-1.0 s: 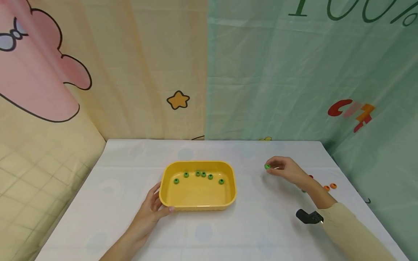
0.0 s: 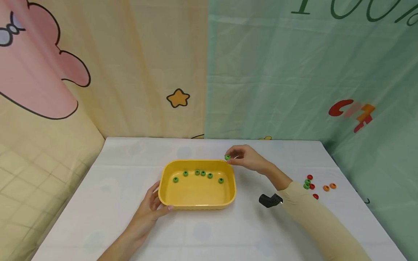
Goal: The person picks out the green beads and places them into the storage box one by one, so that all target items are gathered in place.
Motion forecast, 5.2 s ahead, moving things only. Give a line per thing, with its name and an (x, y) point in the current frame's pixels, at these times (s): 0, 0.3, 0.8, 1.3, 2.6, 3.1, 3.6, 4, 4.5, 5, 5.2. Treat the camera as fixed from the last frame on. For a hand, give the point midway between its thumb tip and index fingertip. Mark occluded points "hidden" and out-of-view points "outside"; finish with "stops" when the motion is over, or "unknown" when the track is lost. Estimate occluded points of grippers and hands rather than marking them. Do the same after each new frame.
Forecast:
green bead: (227, 157) (211, 159) (197, 168) (206, 185) stops
right hand: (225, 161) (209, 162) (195, 166) (205, 164) (246, 165) (257, 167) (265, 169) (272, 171) (284, 172) (299, 175) (304, 177)

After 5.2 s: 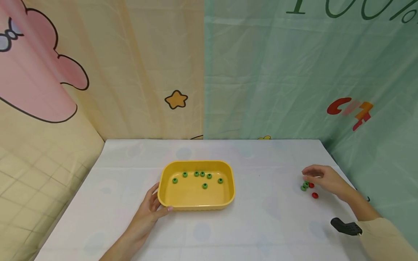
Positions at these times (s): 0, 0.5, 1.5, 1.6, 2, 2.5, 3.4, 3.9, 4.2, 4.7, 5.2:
green bead: (303, 188) (303, 188) (302, 186) (301, 186) (300, 179) (288, 173) (264, 168) (249, 162) (238, 161) (220, 160) (198, 163)
right hand: (303, 176) (304, 185) (301, 189) (300, 189) (299, 182) (287, 176) (262, 170) (247, 165) (236, 163) (218, 162) (195, 167)

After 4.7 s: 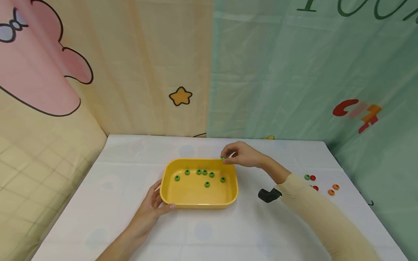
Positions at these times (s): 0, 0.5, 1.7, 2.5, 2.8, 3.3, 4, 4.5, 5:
green bead: (223, 159) (201, 161) (192, 175) stops
right hand: (221, 161) (198, 165) (220, 163) (245, 164) (256, 166) (273, 168) (300, 176) (311, 184) (309, 190)

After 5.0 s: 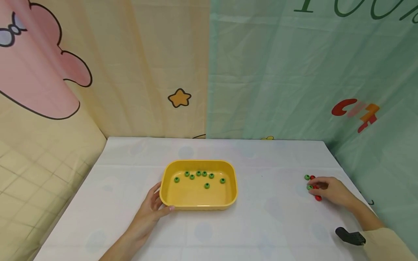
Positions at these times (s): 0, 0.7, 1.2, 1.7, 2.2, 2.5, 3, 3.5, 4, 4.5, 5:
green bead: (310, 187) (307, 180) (295, 174) (278, 169) (262, 167) (254, 165) (242, 163) (226, 161) (210, 160) (202, 186) (202, 186)
right hand: (309, 191) (307, 183) (293, 176) (277, 172) (262, 169) (254, 168) (242, 166) (225, 164) (209, 163) (211, 165) (226, 165)

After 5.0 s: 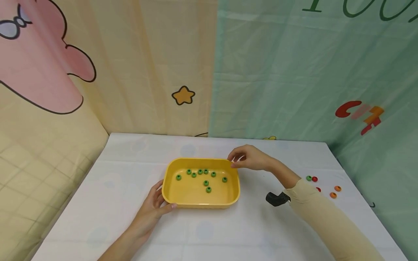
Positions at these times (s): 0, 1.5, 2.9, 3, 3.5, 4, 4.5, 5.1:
green bead: (309, 178) (309, 178) (309, 177) (310, 177) (307, 170) (293, 168) (270, 167) (247, 162)
right hand: (228, 164) (287, 166) (309, 180) (310, 180) (306, 173) (291, 170) (269, 170) (246, 165)

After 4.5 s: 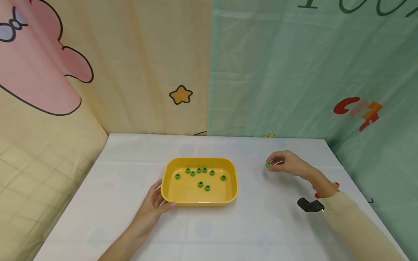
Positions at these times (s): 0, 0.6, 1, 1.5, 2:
green bead: (268, 165) (245, 161) (230, 162) (215, 161) (213, 176)
right hand: (267, 168) (244, 163) (228, 164) (214, 164) (211, 163)

